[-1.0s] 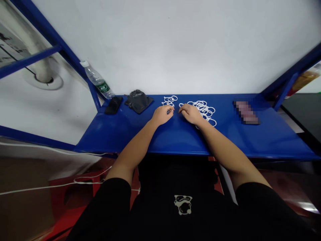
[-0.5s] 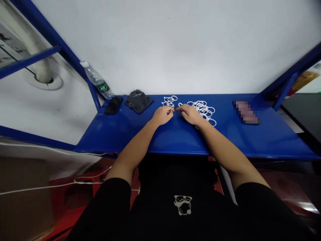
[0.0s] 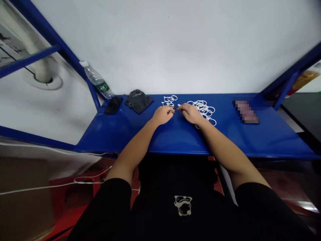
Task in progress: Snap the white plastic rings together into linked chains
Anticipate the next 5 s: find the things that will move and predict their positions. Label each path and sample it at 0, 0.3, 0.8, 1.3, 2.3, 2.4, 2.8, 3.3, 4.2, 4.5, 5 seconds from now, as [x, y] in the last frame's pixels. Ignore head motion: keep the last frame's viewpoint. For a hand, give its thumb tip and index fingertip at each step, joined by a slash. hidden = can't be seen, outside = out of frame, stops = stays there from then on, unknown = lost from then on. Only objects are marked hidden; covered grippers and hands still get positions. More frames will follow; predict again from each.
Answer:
white plastic ring: [170, 111] [173, 112] [178, 114] hidden hidden hidden hidden hidden hidden hidden hidden
white plastic ring: hidden hidden hidden [171, 107] [169, 109] [169, 108] [176, 109] [185, 108] hidden hidden hidden
white plastic ring: hidden hidden hidden hidden [166, 104] [166, 104] [166, 104] [166, 104] [171, 109] [166, 101] [164, 101]
left hand: [169, 112]/[174, 113] [168, 111]/[174, 114] [173, 112]/[176, 109] [171, 115]/[172, 105] [168, 110]/[173, 109] [168, 110]/[173, 110] [173, 114]/[179, 115] [167, 109]/[166, 103] [170, 106]/[171, 107] [165, 99]/[165, 98] [164, 100]/[164, 99]
right hand: [183, 111]/[175, 111] [182, 111]/[175, 110] [181, 110]/[175, 108] [190, 105]/[185, 100] [180, 115]/[177, 115] [180, 115]/[177, 115] [183, 109]/[179, 109] [189, 104]/[184, 105] [180, 104]/[178, 99] [164, 106]/[164, 99] [173, 122]/[165, 118]

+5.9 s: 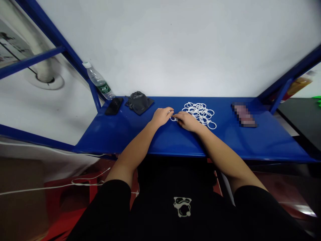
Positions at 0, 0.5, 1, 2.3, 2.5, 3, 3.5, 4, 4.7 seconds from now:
white plastic ring: hidden hidden hidden hidden hidden hidden [168, 119] [166, 116] [170, 111]
left hand: [171, 112]/[174, 111] [170, 109]/[171, 107] [171, 112]/[172, 108] [170, 112]/[175, 111] [170, 112]/[176, 111] [170, 113]/[176, 115] [169, 110]/[173, 108] [164, 121]/[167, 119] [173, 112]/[172, 109]
right hand: [179, 121]/[170, 119] [177, 121]/[172, 121] [177, 119]/[172, 120] [186, 112]/[180, 111] [194, 108]/[188, 102] [177, 116]/[174, 108] [190, 108]/[186, 104] [178, 122]/[172, 120] [180, 118]/[174, 118]

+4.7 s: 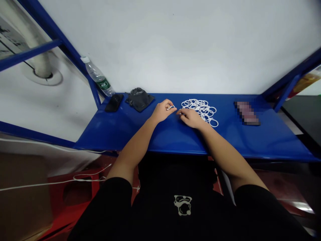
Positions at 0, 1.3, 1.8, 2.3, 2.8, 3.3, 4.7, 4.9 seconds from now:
pile of white plastic rings: [200, 110] [200, 110] [200, 110] [195, 108] [198, 111] [183, 107] [183, 98] [182, 99]
left hand: [174, 109]/[173, 106] [171, 111]/[176, 112] [172, 112]/[177, 115] [176, 114]/[175, 104] [184, 126]/[181, 106] [183, 120]/[181, 100] [179, 115]/[170, 98] [175, 116]/[169, 98]
right hand: [181, 116]/[176, 116] [187, 109]/[180, 110] [178, 114]/[174, 113] [194, 107]/[189, 104] [195, 123]/[200, 104] [178, 116]/[180, 101] [186, 121]/[188, 101] [186, 115]/[188, 100]

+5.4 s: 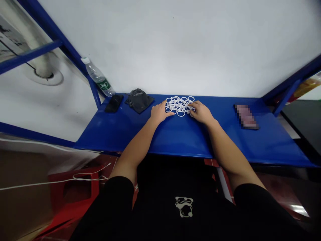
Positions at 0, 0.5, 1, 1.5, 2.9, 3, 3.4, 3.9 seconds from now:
white plastic ring: hidden hidden [180, 113] [179, 115] [180, 130] stops
left hand: [173, 113]/[167, 101] [175, 109]/[175, 103] [180, 112]/[181, 112] [181, 109]/[180, 111] [182, 114]/[183, 113] [182, 113]/[183, 113] stops
right hand: [190, 110]/[186, 105] [190, 109]/[188, 109] [180, 112]/[180, 111] [180, 111]/[185, 107] [185, 113]/[183, 113] [183, 114]/[181, 114] stops

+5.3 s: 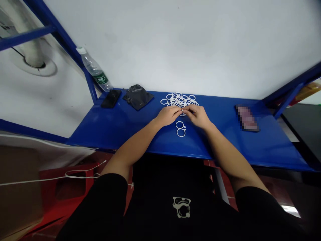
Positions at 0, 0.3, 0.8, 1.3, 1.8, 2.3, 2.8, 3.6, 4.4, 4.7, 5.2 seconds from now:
white plastic ring: [183, 113] [183, 114] [171, 132] stops
white plastic ring: hidden hidden hidden [185, 116] [186, 111] [184, 112] [182, 114] [175, 125] stops
left hand: [181, 111]/[181, 113] [181, 112]/[181, 115] [177, 115]/[179, 115] [180, 123]/[181, 117] [181, 118]/[183, 112] [181, 113]/[183, 111] [181, 111]/[182, 112] [182, 122]/[180, 122] [181, 111]/[181, 111] [180, 110]/[180, 110] [179, 109]/[179, 111]
right hand: [183, 111]/[180, 112] [184, 111]/[182, 113] [181, 119]/[178, 120] [184, 115]/[188, 118] [182, 115]/[194, 116] [183, 115]/[183, 112] [181, 114]/[179, 113] [185, 112]/[184, 108] [183, 111]/[180, 112] stops

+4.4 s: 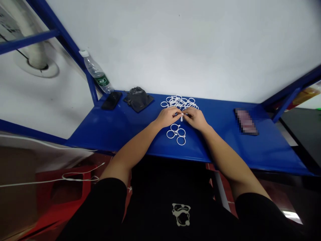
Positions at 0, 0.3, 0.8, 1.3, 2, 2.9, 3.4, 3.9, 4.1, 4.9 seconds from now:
white plastic ring: [182, 117] [181, 114] [180, 115] [180, 125] stops
white plastic ring: hidden hidden hidden [186, 111] [181, 110] [181, 116] [177, 120] stops
white plastic ring: hidden hidden hidden hidden hidden hidden hidden [171, 107] [169, 105] [180, 107]
left hand: [181, 114]/[181, 114] [180, 112]/[180, 113] [179, 112]/[179, 113] [182, 119]/[183, 120] [181, 114]/[180, 115] [176, 112]/[177, 113] [172, 113]/[172, 110] [170, 111]/[172, 110] [168, 107]/[171, 105] [178, 109]/[181, 109]
right hand: [183, 114]/[179, 114] [183, 113]/[181, 114] [183, 113]/[181, 114] [189, 114]/[188, 113] [180, 114]/[182, 114] [184, 118]/[184, 119] [185, 118]/[182, 117] [183, 119]/[181, 117] [183, 118]/[181, 117] [186, 110]/[184, 108]

